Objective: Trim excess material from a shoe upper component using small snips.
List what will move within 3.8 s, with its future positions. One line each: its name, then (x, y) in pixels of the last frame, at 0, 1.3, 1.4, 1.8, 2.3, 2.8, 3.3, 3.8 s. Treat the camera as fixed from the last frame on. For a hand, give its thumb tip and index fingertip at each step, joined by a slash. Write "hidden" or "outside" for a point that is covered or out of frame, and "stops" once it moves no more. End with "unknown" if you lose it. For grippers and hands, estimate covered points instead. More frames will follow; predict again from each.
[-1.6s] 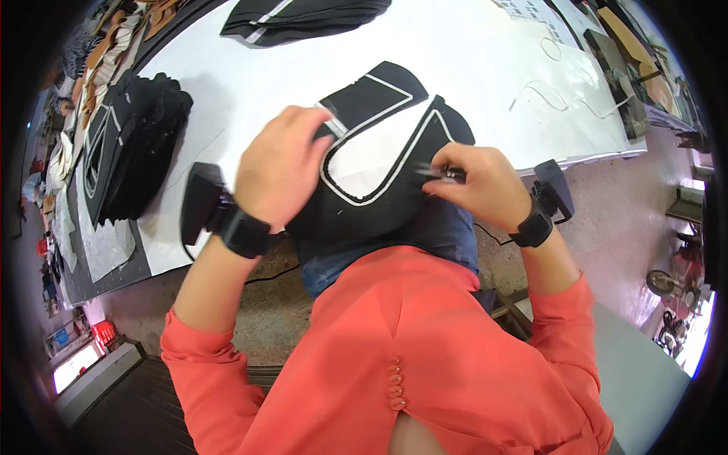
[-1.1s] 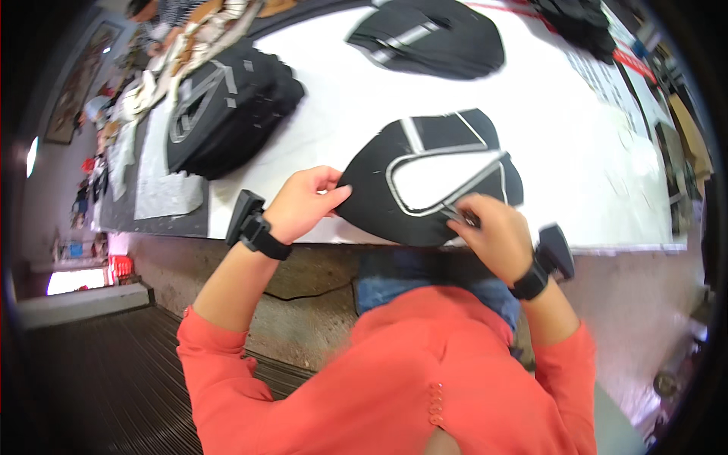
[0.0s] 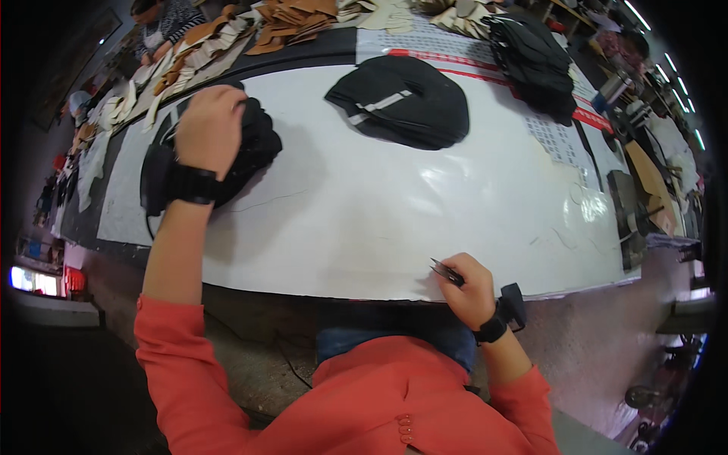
small metal thread snips: (447, 272) (442, 269) (444, 269) (481, 266) (559, 210) (538, 195) (359, 176) (413, 220)
black U-shaped shoe upper: (400, 99) (410, 91) (400, 59) (419, 158) (423, 256) (424, 255) (428, 264) (433, 262)
thin white tape strip: (563, 239) (563, 239) (563, 239) (563, 239) (557, 220) (550, 203) (334, 204) (393, 243)
left hand: (238, 109)/(241, 99) (399, 84)/(395, 80) (389, 69)/(383, 65) (411, 200)/(412, 193) (382, 288)/(386, 277) (373, 293)/(379, 261) (403, 306)/(405, 274) (387, 290)/(384, 260)
right hand: (443, 276)/(444, 267) (440, 274)/(442, 262) (441, 275)/(443, 263) (467, 258)/(471, 259) (552, 220)/(555, 210) (536, 206)/(536, 201) (352, 200)/(354, 201) (406, 237)/(408, 232)

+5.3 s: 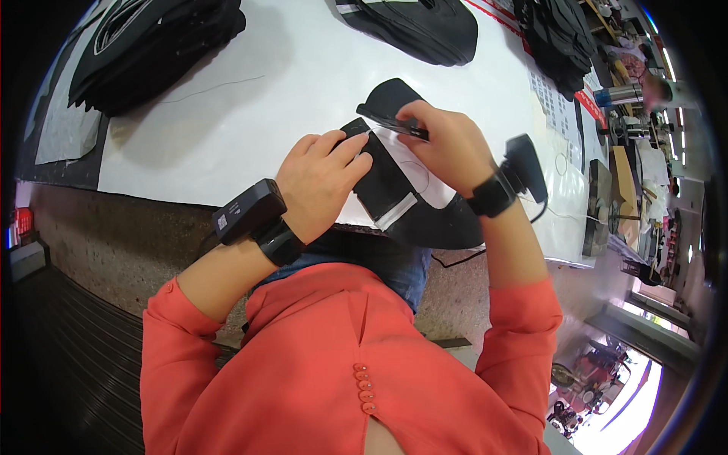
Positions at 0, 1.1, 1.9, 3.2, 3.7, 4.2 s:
small metal thread snips: (403, 130) (402, 202) (417, 205) (433, 177) (449, 176) (445, 179)
black U-shaped shoe upper: (409, 191) (422, 170) (409, 158) (405, 161) stops
thin white tape strip: (384, 132) (388, 160) (381, 179) (407, 184) (423, 184) (428, 186)
left hand: (349, 173)/(361, 159) (354, 171)/(371, 145) (347, 215)/(360, 178) (392, 220)/(407, 199) (399, 219)/(413, 204) (410, 217)/(425, 205)
right hand: (402, 138)/(406, 117) (403, 207)/(398, 180) (408, 210)/(403, 183) (427, 186)/(431, 186) (440, 185)/(441, 183) (439, 190)/(441, 188)

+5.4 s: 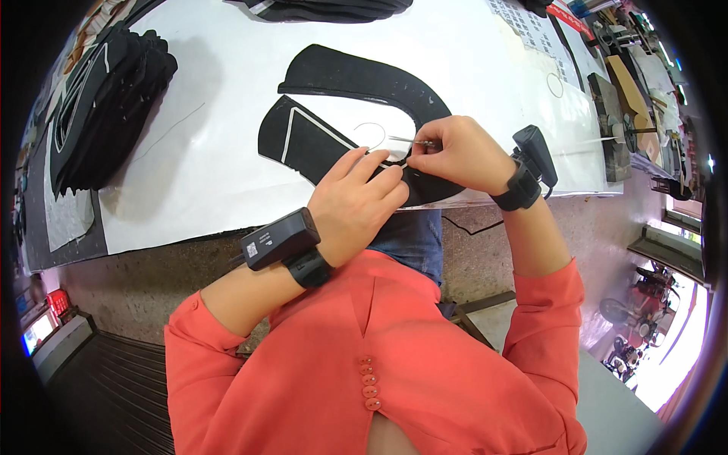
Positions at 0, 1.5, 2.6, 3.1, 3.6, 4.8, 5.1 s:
small metal thread snips: (419, 142) (414, 152) (424, 129) (421, 126) (407, 158) (411, 137) (412, 134)
thin white tape strip: (400, 165) (397, 170) (413, 156) (404, 160) (383, 175) (400, 161) (401, 163)
left hand: (388, 201)/(393, 190) (376, 204)/(385, 194) (402, 192)/(407, 183) (385, 221)/(398, 198) (366, 216)/(377, 204) (384, 202)/(395, 191) (385, 202)/(395, 191)
right hand: (414, 160)/(420, 156) (411, 166)/(418, 162) (425, 149)/(429, 142) (422, 146)/(426, 139) (402, 172)/(406, 170) (412, 157)/(418, 150) (410, 154)/(419, 147)

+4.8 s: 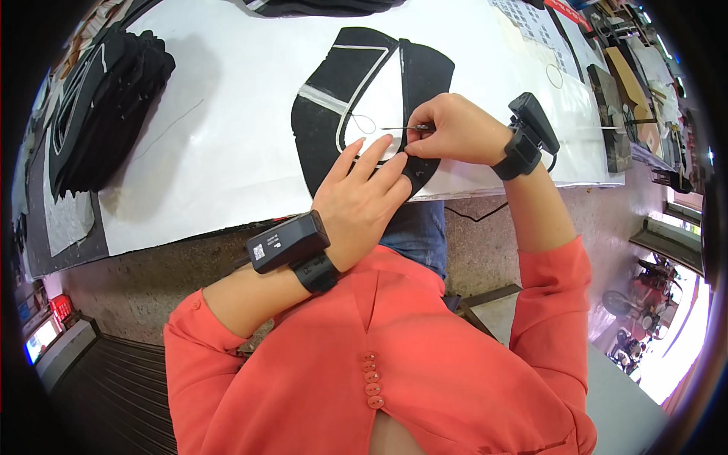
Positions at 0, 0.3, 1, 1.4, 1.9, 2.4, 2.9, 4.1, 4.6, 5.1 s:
small metal thread snips: (412, 129) (413, 125) (410, 123) (417, 112) (418, 120) (409, 125) (425, 120) (434, 110) (454, 96) (456, 110)
black U-shaped shoe upper: (364, 127) (367, 126) (365, 128) (366, 128) (361, 134) (353, 137) (349, 141) (351, 137) (352, 134) (352, 129)
thin white tape strip: (402, 152) (402, 154) (397, 154) (404, 145) (401, 149) (392, 158) (400, 152) (415, 136) (429, 122) (443, 115)
left hand: (387, 194)/(398, 183) (388, 194)/(398, 182) (382, 198)/(393, 185) (385, 197)/(396, 183) (380, 198)/(394, 184) (379, 203)/(390, 187) (375, 204)/(385, 193) (402, 175)/(408, 166) (406, 162)/(413, 153) (415, 145)/(421, 137)
right hand: (414, 149)/(419, 141) (412, 145)/(420, 139) (409, 143)/(416, 137) (410, 134)/(419, 130) (415, 140)/(420, 134) (402, 147)/(413, 144) (416, 143)/(431, 140) (423, 128)/(432, 127) (442, 111)/(447, 109) (448, 118)/(449, 113)

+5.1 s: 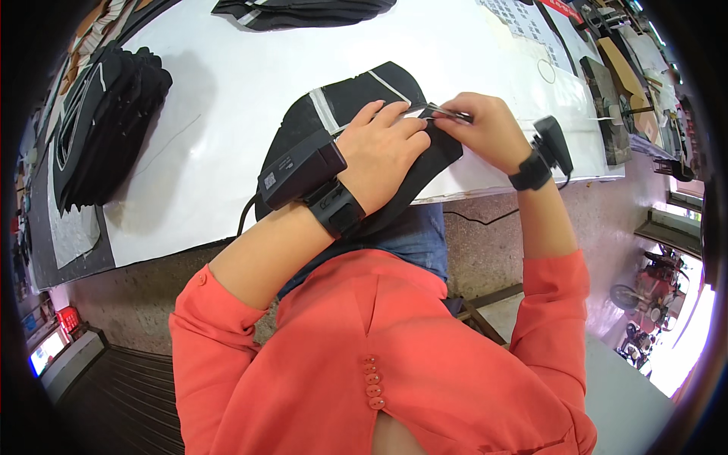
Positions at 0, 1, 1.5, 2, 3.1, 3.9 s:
small metal thread snips: (448, 113) (460, 160) (452, 139) (465, 147) (397, 176) (416, 165)
black U-shaped shoe upper: (347, 136) (343, 139) (340, 139) (362, 147) (108, 85) (67, 121)
thin white tape strip: (429, 118) (446, 141) (554, 112) stops
left hand: (408, 150)/(414, 141) (397, 138)/(422, 121) (401, 139)/(424, 124) (354, 140)/(375, 108) (64, 108)/(65, 96) (111, 60)/(107, 45)
right hand: (441, 121)/(442, 116) (452, 159)/(472, 163) (454, 139)/(467, 149) (443, 145)/(454, 148) (376, 188)/(384, 180) (391, 173)/(402, 169)

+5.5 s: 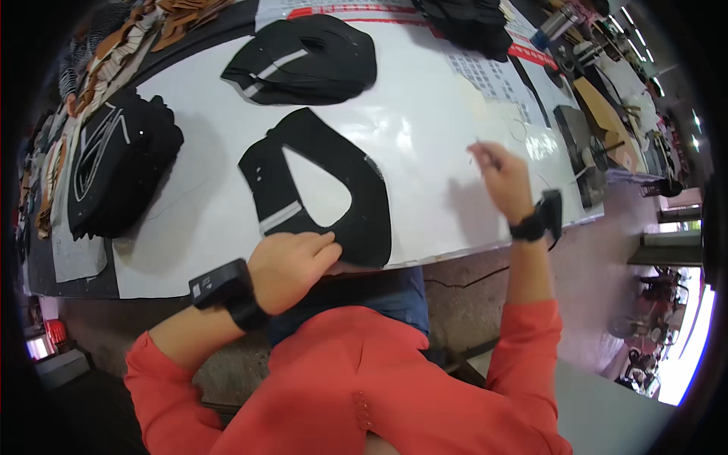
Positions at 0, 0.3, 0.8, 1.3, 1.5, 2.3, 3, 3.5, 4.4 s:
small metal thread snips: (489, 156) (499, 138) (386, 126) (326, 179) (319, 191) (304, 178) (354, 201) (366, 244) (367, 247)
black U-shaped shoe upper: (324, 188) (327, 200) (359, 217) (355, 228) (355, 230) (353, 230) (357, 226) (372, 215) (359, 208)
thin white tape strip: hidden (484, 150) (331, 166) (268, 229) (266, 236) (258, 231) (279, 210) (296, 221) (293, 239)
left hand: (324, 258)/(332, 245) (286, 258)/(289, 235) (331, 286)/(332, 250) (310, 269)/(299, 237) (309, 268)/(296, 240) (310, 265)/(305, 238) (305, 234)/(312, 219) (304, 230)/(310, 216) (309, 261)/(307, 232)
right hand: (469, 162)/(467, 155) (493, 145)/(497, 136) (370, 154)/(382, 153) (320, 197)/(323, 189) (318, 207)/(323, 199) (314, 193)/(319, 184) (358, 203)/(337, 182) (378, 242)/(354, 224) (375, 248)/(356, 227)

